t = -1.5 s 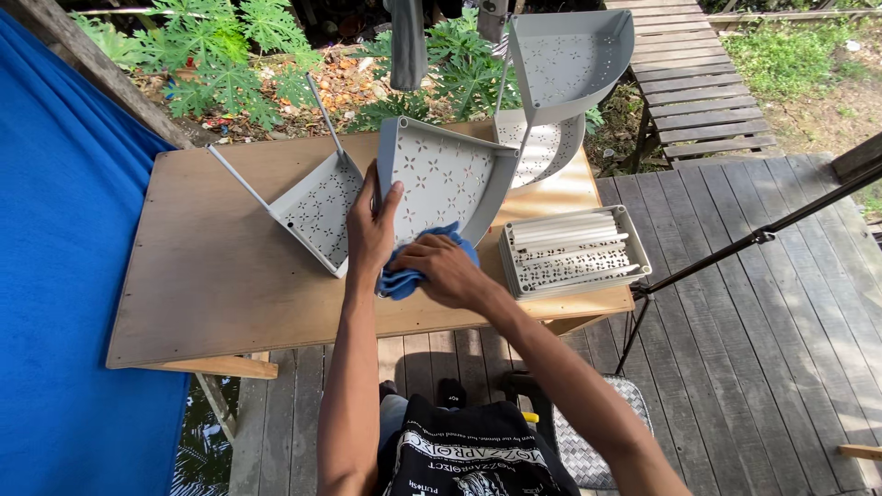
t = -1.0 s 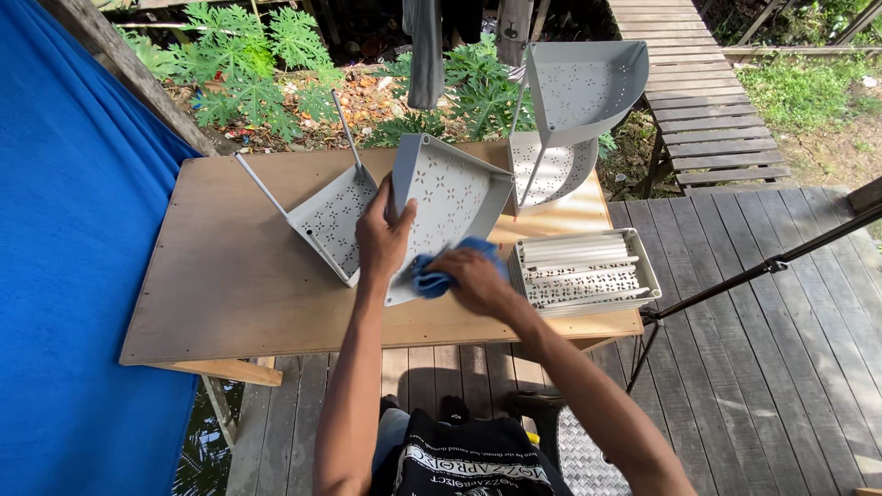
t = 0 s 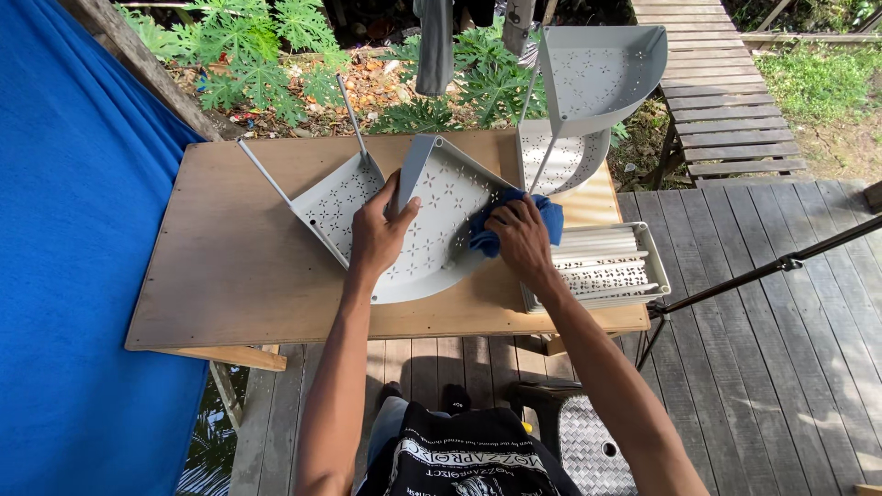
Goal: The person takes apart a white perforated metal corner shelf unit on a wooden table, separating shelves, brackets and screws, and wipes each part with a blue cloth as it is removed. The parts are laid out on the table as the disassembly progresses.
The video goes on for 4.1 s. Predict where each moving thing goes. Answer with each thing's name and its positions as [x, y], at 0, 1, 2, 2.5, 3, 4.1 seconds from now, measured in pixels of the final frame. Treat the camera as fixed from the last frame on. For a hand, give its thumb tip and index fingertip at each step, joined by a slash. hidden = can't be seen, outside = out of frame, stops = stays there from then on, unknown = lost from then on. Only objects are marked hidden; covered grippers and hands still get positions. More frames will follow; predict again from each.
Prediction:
white perforated corner shelf tray: [441, 215] [455, 241] [426, 240] [427, 239] [428, 230] [424, 230]
blue cloth: [515, 223] [499, 203] [465, 211] [471, 214] [476, 188] [456, 202]
left hand: [417, 201]/[401, 169] [428, 242]/[422, 211] [387, 238]/[381, 203] [397, 240]/[392, 204] [429, 215]/[443, 187] [399, 212]/[392, 202]
right hand: [499, 231]/[487, 224] [503, 225]/[505, 190] [455, 237]/[449, 200] [461, 236]/[458, 201] [469, 217]/[486, 170] [451, 222]/[447, 184]

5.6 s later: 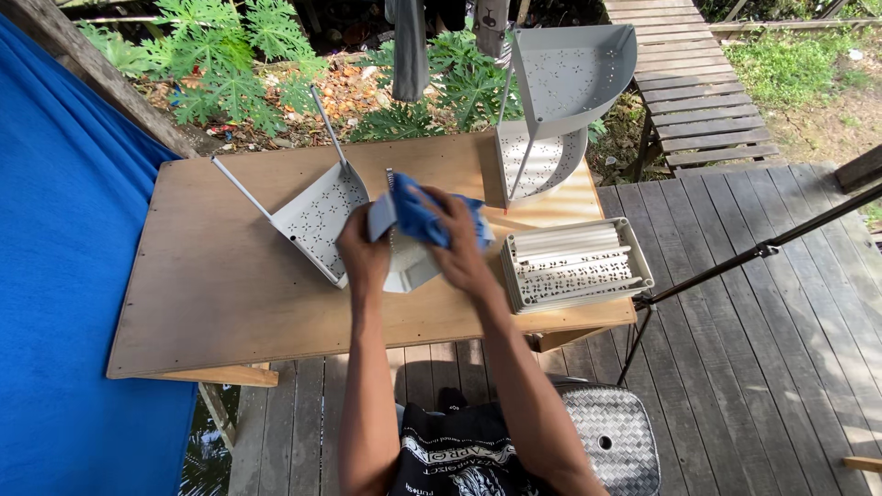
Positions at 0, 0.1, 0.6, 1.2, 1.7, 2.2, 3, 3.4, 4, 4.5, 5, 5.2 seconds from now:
white perforated corner shelf tray: [413, 245] [420, 253] [417, 258] [434, 234] [413, 229] [405, 229] [402, 232] [389, 226] [392, 222] [395, 222] stops
blue cloth: [430, 214] [407, 217] [414, 211] [518, 189] [458, 215] [448, 211] [436, 214] [438, 212] [451, 211] [459, 210] [450, 215] [469, 208]
left hand: [387, 222]/[377, 206] [397, 219]/[393, 215] [398, 231]/[395, 208] [383, 237]/[369, 216] [368, 229]/[359, 214] [370, 230]/[355, 213] [369, 217]/[371, 205] [355, 222]/[353, 208] [349, 216]/[347, 204] [348, 213]/[348, 202] [359, 214]/[358, 201] [352, 213]/[348, 203]
right hand: [424, 241]/[420, 195] [402, 247]/[395, 201] [415, 243]/[416, 192] [513, 203]/[528, 175] [445, 233]/[432, 200] [433, 233]/[418, 196] [434, 231]/[417, 190] [431, 232]/[424, 193] [440, 225]/[442, 187] [448, 226]/[448, 185] [443, 237]/[443, 190] [463, 230]/[478, 192]

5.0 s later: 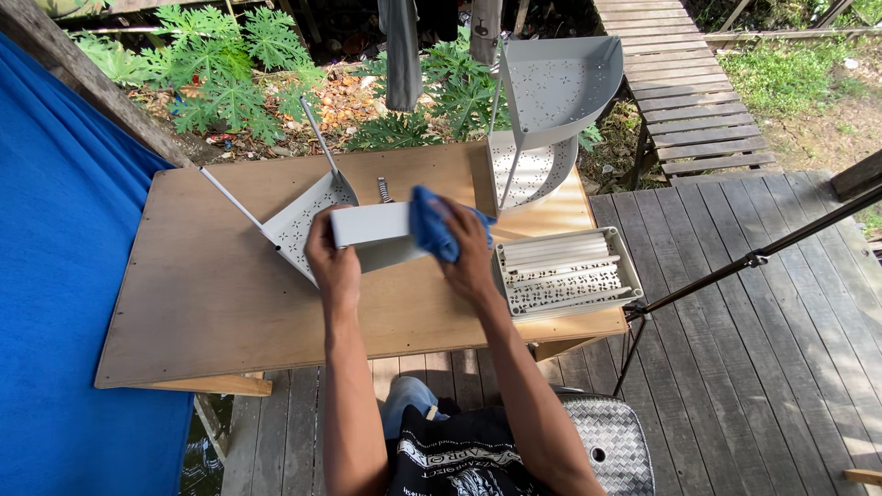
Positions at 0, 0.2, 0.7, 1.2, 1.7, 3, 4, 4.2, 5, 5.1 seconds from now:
white perforated corner shelf tray: [386, 231] [389, 231] [406, 202] [352, 199] [405, 232] [425, 256] [403, 196] [361, 190] [433, 217] [420, 223]
blue cloth: [438, 225] [459, 218] [478, 197] [422, 223] [463, 205] [428, 204] [390, 245] [433, 241] [391, 237] [393, 240]
left hand: [348, 224]/[347, 211] [341, 223]/[337, 213] [354, 224]/[330, 231] [347, 209]/[351, 198] [338, 218]/[364, 213] [361, 219]/[393, 234] [333, 215]/[366, 201] [304, 221]/[334, 198] [394, 248]/[362, 218] [355, 232]/[372, 217]
right hand: [433, 246]/[431, 200] [453, 239]/[468, 201] [481, 206]/[489, 174] [411, 243]/[405, 204] [461, 219]/[460, 189] [426, 231]/[416, 183] [392, 274]/[375, 229] [437, 265]/[429, 213] [385, 260]/[371, 215] [392, 267]/[377, 220]

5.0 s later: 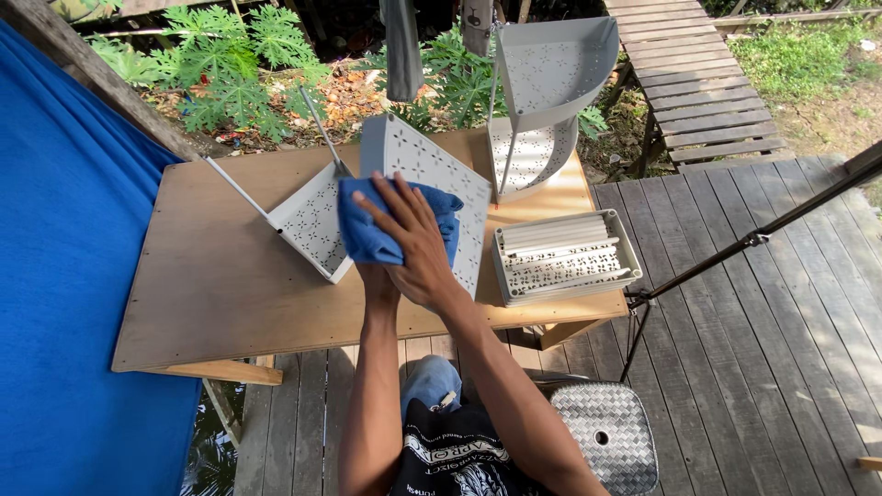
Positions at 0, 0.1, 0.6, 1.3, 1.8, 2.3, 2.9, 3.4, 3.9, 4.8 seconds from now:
white perforated corner shelf tray: [430, 200] [419, 207] [411, 208] [374, 202] [377, 199] [360, 157] [352, 164] [384, 164] [412, 203] [396, 188]
blue cloth: [390, 220] [392, 224] [374, 209] [418, 184] [408, 173] [379, 203] [406, 195] [475, 170] [439, 194] [453, 171]
left hand: [392, 230]/[362, 203] [355, 217]/[372, 203] [349, 204]/[363, 198] [314, 190]/[349, 206] [318, 180]/[353, 197] [295, 180]/[331, 172] [288, 184]/[319, 171] [320, 180]/[337, 174] [394, 208]/[351, 141] [385, 206]/[358, 188]
right hand: [385, 243]/[369, 199] [392, 251]/[375, 204] [370, 239]/[356, 195] [405, 202]/[406, 157] [405, 194]/[397, 145] [373, 235]/[359, 186] [400, 216]/[394, 167] [436, 190]/[453, 166] [446, 226]/[424, 166] [442, 181]/[444, 154]

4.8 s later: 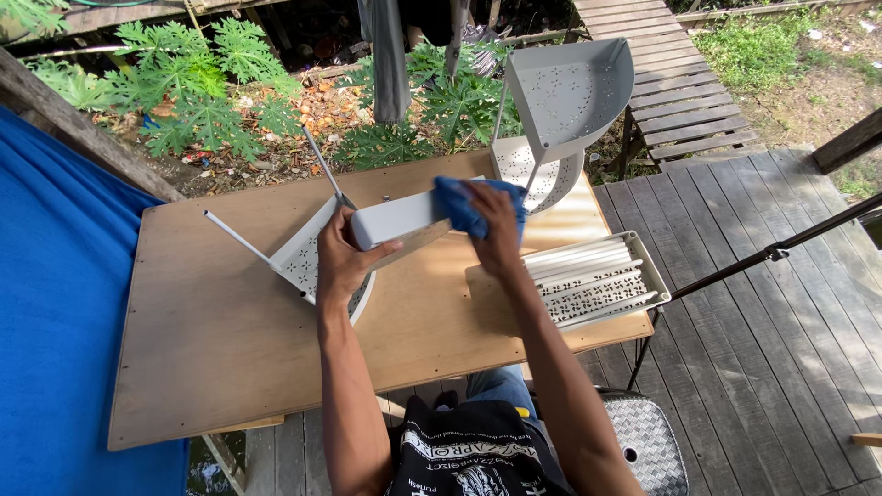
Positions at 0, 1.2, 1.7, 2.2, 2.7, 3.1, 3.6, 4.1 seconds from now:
white perforated corner shelf tray: [411, 225] [416, 230] [419, 231] [419, 236] [407, 259] [414, 238] [414, 241] [418, 229]
blue cloth: [473, 205] [471, 213] [484, 212] [468, 222] [434, 231] [480, 236] [503, 227] [439, 232]
left hand: [400, 244]/[370, 227] [411, 253]/[383, 240] [408, 258]/[380, 245] [420, 255]/[394, 237] [440, 259]/[425, 226] [431, 266]/[399, 218] [387, 260]/[355, 226] [407, 250]/[378, 223]
right hand: [460, 216]/[463, 190] [451, 224]/[450, 194] [471, 225]/[479, 192] [459, 236]/[458, 204] [417, 261]/[436, 212] [455, 245]/[461, 218] [488, 236]/[492, 208] [431, 245]/[416, 211]

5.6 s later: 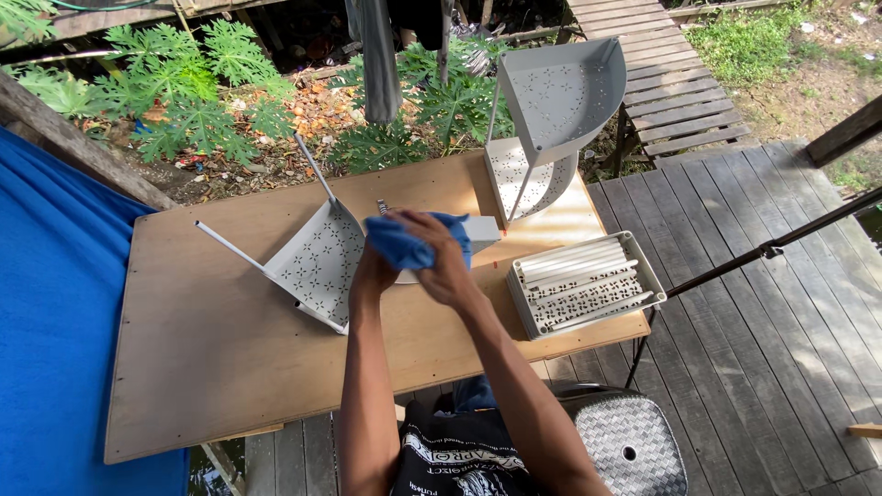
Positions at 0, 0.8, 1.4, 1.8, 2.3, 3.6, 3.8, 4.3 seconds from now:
white perforated corner shelf tray: [430, 244] [431, 247] [441, 247] [433, 244] [435, 249] [434, 248] [412, 249] [399, 247]
blue cloth: [413, 240] [419, 241] [436, 243] [459, 227] [491, 235] [535, 238] [518, 226] [452, 232]
left hand: [429, 251]/[412, 220] [416, 260]/[400, 226] [430, 258]/[416, 223] [429, 257]/[416, 230] [426, 265]/[411, 234] [369, 271]/[341, 247] [370, 274]/[334, 247] [391, 264]/[358, 240]
right hand: [411, 259]/[396, 220] [418, 252]/[405, 228] [426, 253]/[425, 226] [453, 236]/[453, 211] [481, 231]/[481, 225] [534, 215]/[526, 212] [502, 227]/[509, 203] [434, 241]/[433, 214]

